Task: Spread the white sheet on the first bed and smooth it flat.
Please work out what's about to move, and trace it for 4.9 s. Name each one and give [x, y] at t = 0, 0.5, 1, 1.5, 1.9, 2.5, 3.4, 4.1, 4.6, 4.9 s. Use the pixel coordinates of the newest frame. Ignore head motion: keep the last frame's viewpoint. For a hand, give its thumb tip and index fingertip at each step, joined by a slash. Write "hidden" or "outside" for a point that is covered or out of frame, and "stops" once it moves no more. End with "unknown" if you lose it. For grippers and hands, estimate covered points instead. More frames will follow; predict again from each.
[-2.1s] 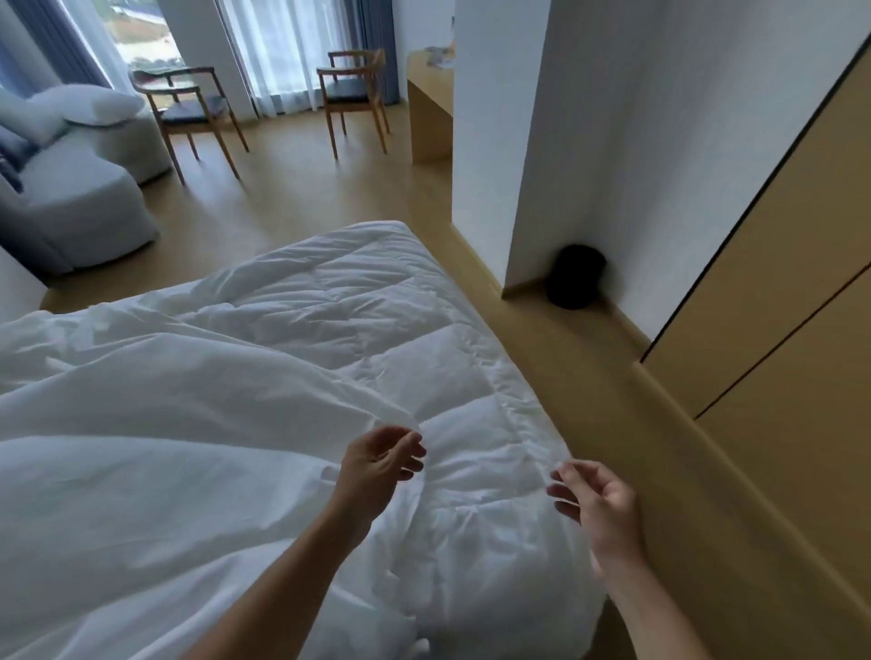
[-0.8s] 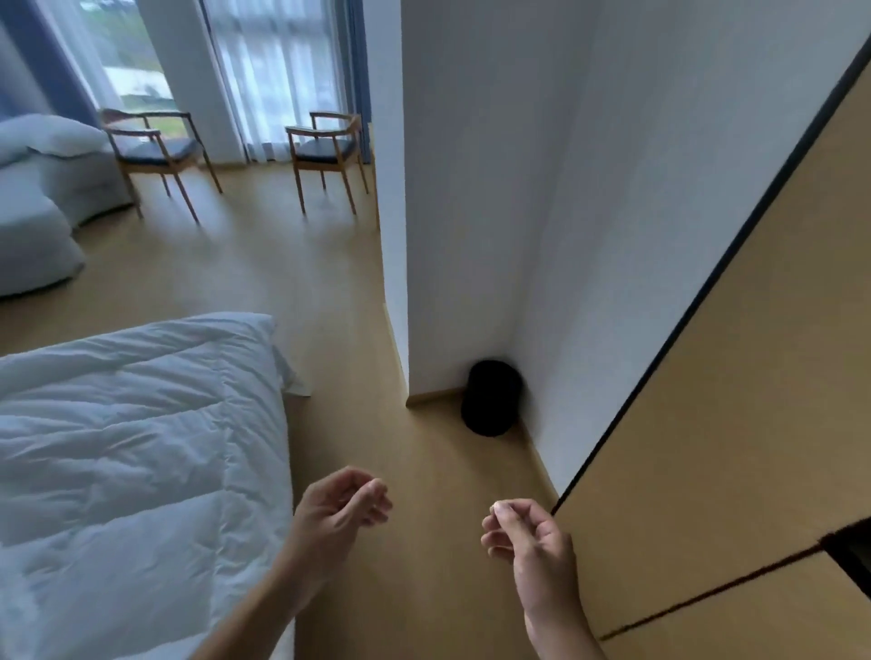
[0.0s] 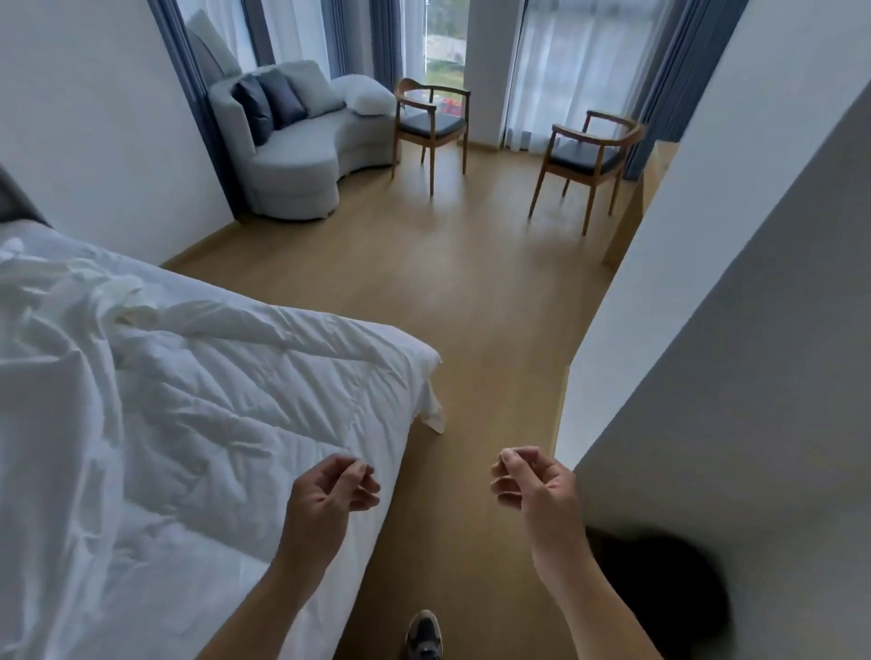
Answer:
white sheet: [52, 408] [52, 408] [52, 408] [52, 408] [52, 408] [52, 408] outside outside outside outside
left hand: [355, 465]/[369, 477] [361, 300]/[366, 304] [353, 212]/[355, 228] [303, 189]/[308, 191] [258, 160]/[265, 162] [187, 169]/[196, 175] [123, 309]/[134, 319] [120, 235]/[117, 238] [119, 261]/[116, 266] [136, 285]/[135, 284]
right hand: [506, 455]/[497, 468] [446, 284]/[441, 291] [411, 213]/[410, 217] [347, 161]/[346, 162] [277, 145]/[279, 147] [192, 152]/[196, 153] [96, 227]/[100, 224] [114, 266]/[106, 278] [118, 260]/[120, 262] [73, 269]/[61, 275]

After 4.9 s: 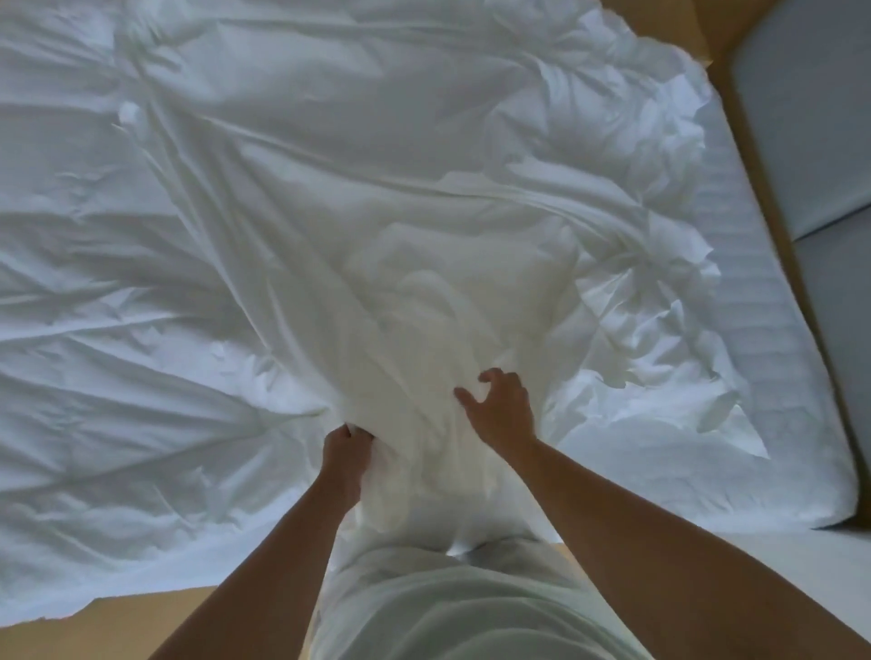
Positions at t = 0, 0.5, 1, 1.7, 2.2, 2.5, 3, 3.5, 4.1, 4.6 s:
white sheet: [429, 218] [455, 232] [491, 236] [575, 225] [573, 213] [564, 211] [518, 200] [565, 184] [561, 183] [555, 182]
left hand: [366, 436]/[376, 440] [523, 381]/[496, 353] [531, 394]/[529, 386] [731, 405]/[709, 350] [850, 344]/[792, 331] [781, 323]/[795, 333] [850, 239]/[850, 245] [824, 223]/[825, 241] [835, 183]/[816, 227] [758, 276]/[764, 290]
right hand: [456, 390]/[482, 378] [563, 397]/[566, 399] [575, 410]/[578, 411] [733, 369]/[730, 360] [804, 358]/[793, 334] [808, 382]/[793, 373] [857, 255]/[845, 266] outside/[868, 287] [806, 218]/[765, 210] [828, 194]/[825, 184]

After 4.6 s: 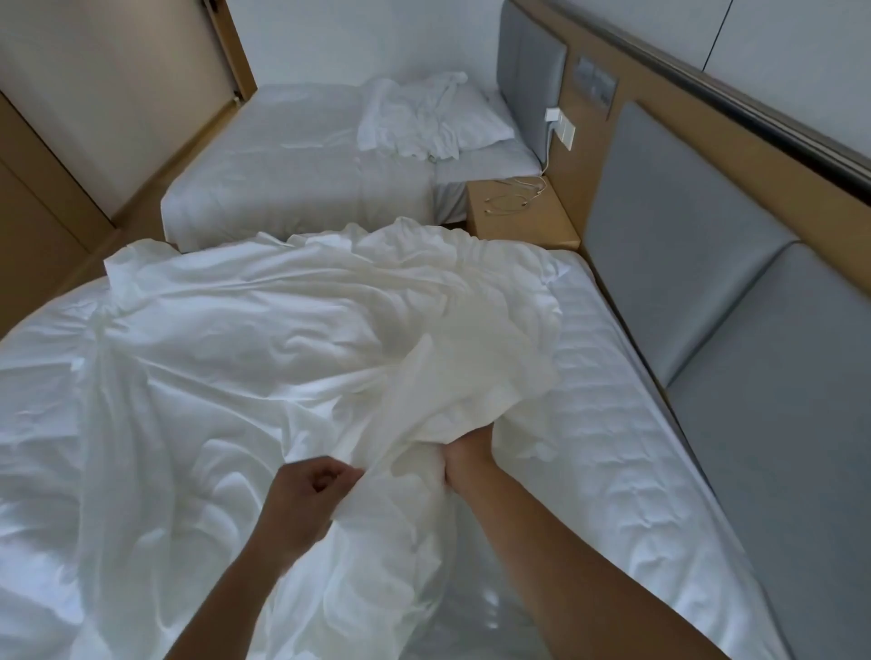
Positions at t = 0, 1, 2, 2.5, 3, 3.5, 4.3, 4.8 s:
white sheet: [299, 388] [293, 395] [284, 390] [287, 388] [293, 389] [286, 392] [234, 427] [188, 431]
left hand: [359, 474]/[356, 490] [375, 531]/[364, 541] [347, 352]/[365, 354] [359, 364]/[379, 391] [326, 427]/[313, 458] [374, 416]/[358, 427] [346, 395]/[350, 413] [356, 433]/[358, 447]
right hand: [447, 387]/[448, 378] [442, 402]/[439, 394] [434, 415]/[435, 426] [410, 389]/[387, 400] [449, 372]/[428, 375] [444, 393]/[431, 394] [406, 431]/[391, 446] [407, 446]/[388, 452]

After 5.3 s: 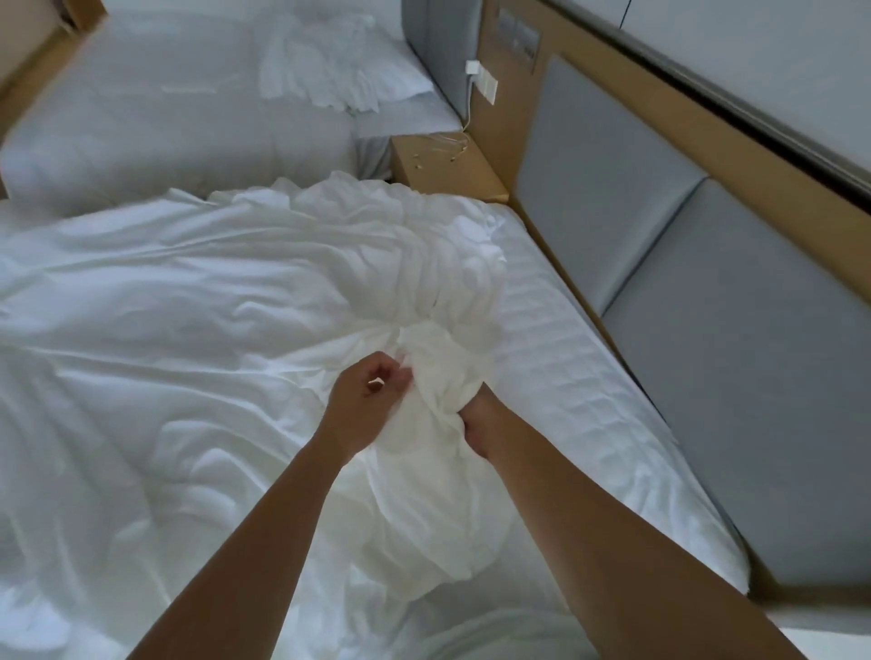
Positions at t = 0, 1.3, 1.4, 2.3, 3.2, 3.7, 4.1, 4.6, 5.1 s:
white sheet: [238, 367] [309, 364] [309, 366] [328, 369] [351, 381] [347, 378] [369, 380] [399, 379] [452, 382]
left hand: [408, 370]/[401, 387] [411, 378]/[416, 396] [408, 400]/[414, 418] [468, 465]/[463, 458] [526, 503]/[545, 477] [537, 447]/[509, 470] [538, 444]/[526, 431] [607, 504]/[554, 423] [574, 527]/[544, 479]
right hand: [422, 370]/[410, 374] [449, 380]/[436, 385] [464, 352]/[446, 375] [446, 428]/[453, 451] [473, 432]/[481, 449] [513, 476]/[513, 471] [553, 481]/[550, 483] [658, 473]/[658, 474] [717, 483]/[710, 483]

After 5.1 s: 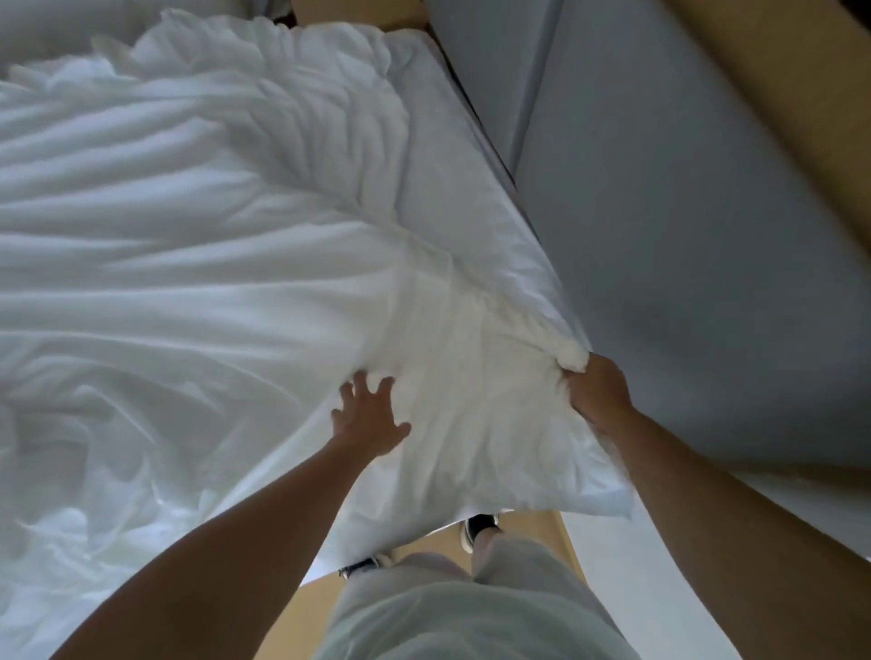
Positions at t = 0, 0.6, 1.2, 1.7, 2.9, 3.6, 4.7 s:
white sheet: [252, 286] [277, 300] [329, 283] [273, 263] [246, 279] [281, 272] [327, 272]
left hand: [410, 425]/[388, 379] [388, 335]/[386, 343] [400, 305]/[400, 295] [280, 357]/[288, 360] [185, 383]/[179, 392] [342, 287]/[327, 293] [365, 297]/[368, 291]
right hand: [567, 369]/[567, 368] [538, 420]/[548, 419] [550, 392]/[550, 403] [548, 391]/[555, 398] [358, 319]/[380, 289] [385, 316]/[420, 293] [466, 310]/[468, 319]

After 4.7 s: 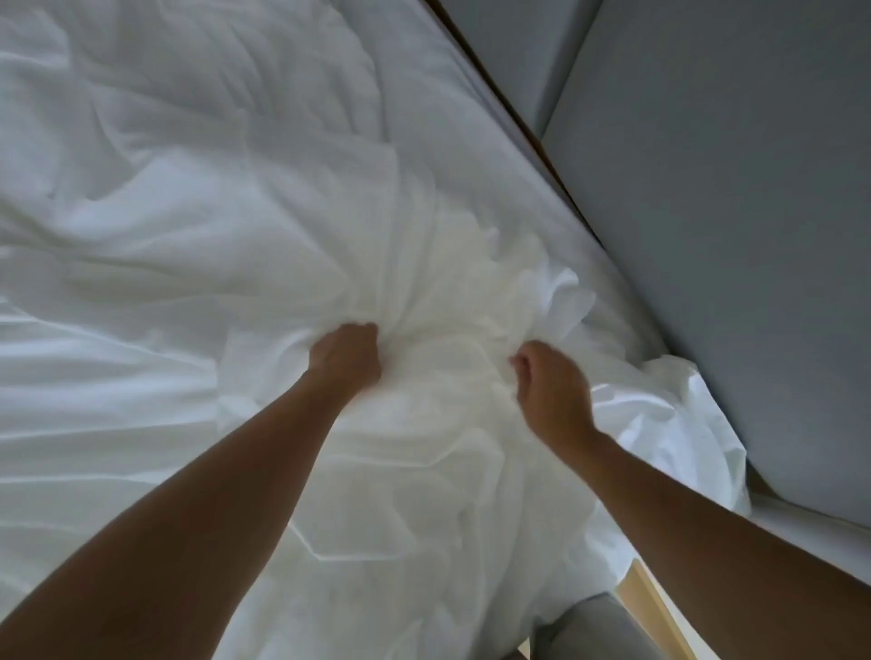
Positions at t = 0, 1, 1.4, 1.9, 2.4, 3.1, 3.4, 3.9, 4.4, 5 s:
white sheet: [306, 333] [218, 469] [187, 460] outside outside outside outside outside outside outside
left hand: [368, 354]/[370, 340] outside/[259, 645] outside outside outside outside outside outside outside outside
right hand: [522, 359]/[527, 371] [364, 640]/outside [264, 649]/[318, 579] outside outside outside outside outside/[129, 648] outside outside

